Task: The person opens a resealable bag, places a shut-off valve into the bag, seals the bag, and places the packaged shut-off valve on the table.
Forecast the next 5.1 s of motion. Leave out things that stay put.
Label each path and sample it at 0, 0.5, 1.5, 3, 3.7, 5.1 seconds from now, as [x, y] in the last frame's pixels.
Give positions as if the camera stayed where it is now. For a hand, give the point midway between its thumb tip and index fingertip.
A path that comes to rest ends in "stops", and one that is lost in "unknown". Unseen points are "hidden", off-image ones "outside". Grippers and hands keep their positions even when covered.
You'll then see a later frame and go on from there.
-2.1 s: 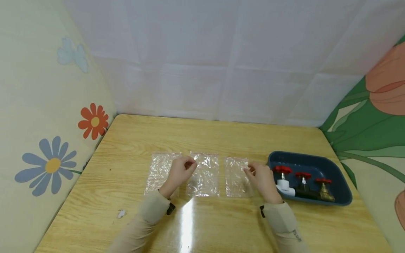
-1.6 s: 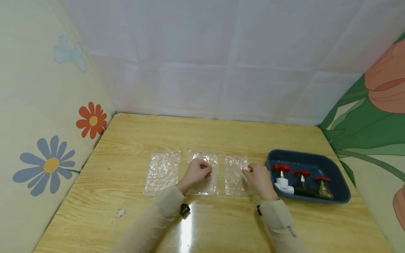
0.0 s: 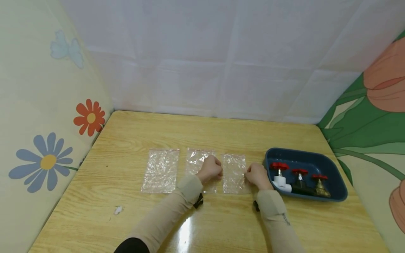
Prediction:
left hand: [222, 171] [223, 175] [226, 169] [226, 171] [225, 170] [231, 156]

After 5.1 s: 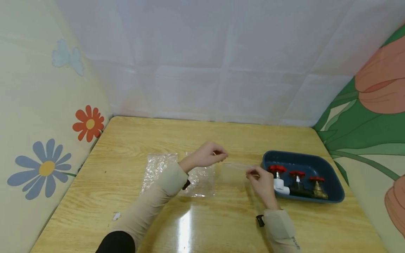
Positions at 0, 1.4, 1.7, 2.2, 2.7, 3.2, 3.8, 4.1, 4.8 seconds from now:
left hand: [229, 158] [238, 167] [239, 167] [240, 168] [240, 168] [237, 166] [234, 165] [235, 167] [239, 169]
right hand: [250, 174] [250, 168] [253, 165] [248, 165] [250, 165] [251, 168] [256, 168] [255, 166] [258, 162]

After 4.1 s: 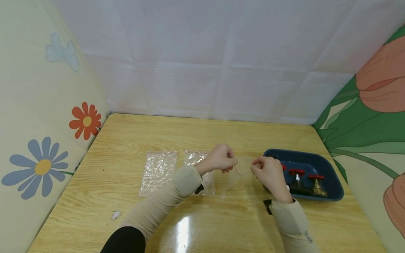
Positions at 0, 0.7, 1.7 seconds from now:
right hand: [256, 166] [259, 162] [289, 165]

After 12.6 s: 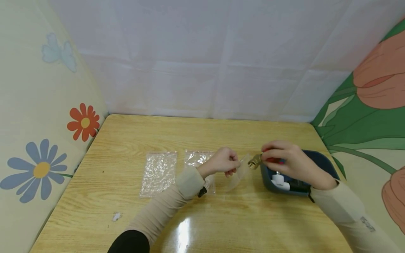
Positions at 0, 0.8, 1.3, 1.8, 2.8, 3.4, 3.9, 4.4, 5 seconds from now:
brass shut-off valve with red handle: [261, 160] [253, 162] [250, 164] [250, 165] [248, 167] [251, 171] [252, 170] [251, 168] [247, 172]
right hand: [267, 164] [256, 165] [252, 162] [250, 165] [248, 168] [253, 169] [253, 168] [252, 167] [248, 172]

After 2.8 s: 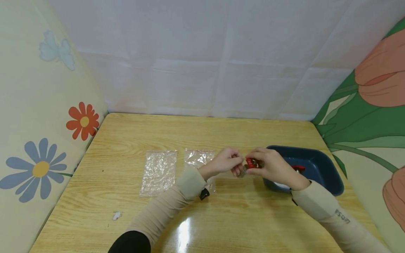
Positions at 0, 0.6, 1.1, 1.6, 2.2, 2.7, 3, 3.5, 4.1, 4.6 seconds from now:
brass shut-off valve with red handle: [248, 167] [251, 170] [253, 169] [251, 167] [247, 171] [245, 173] [246, 174] stops
right hand: [248, 167] [254, 169] [253, 167] [252, 166] [249, 171] [248, 174] [249, 177] [246, 176] [242, 174] [240, 176]

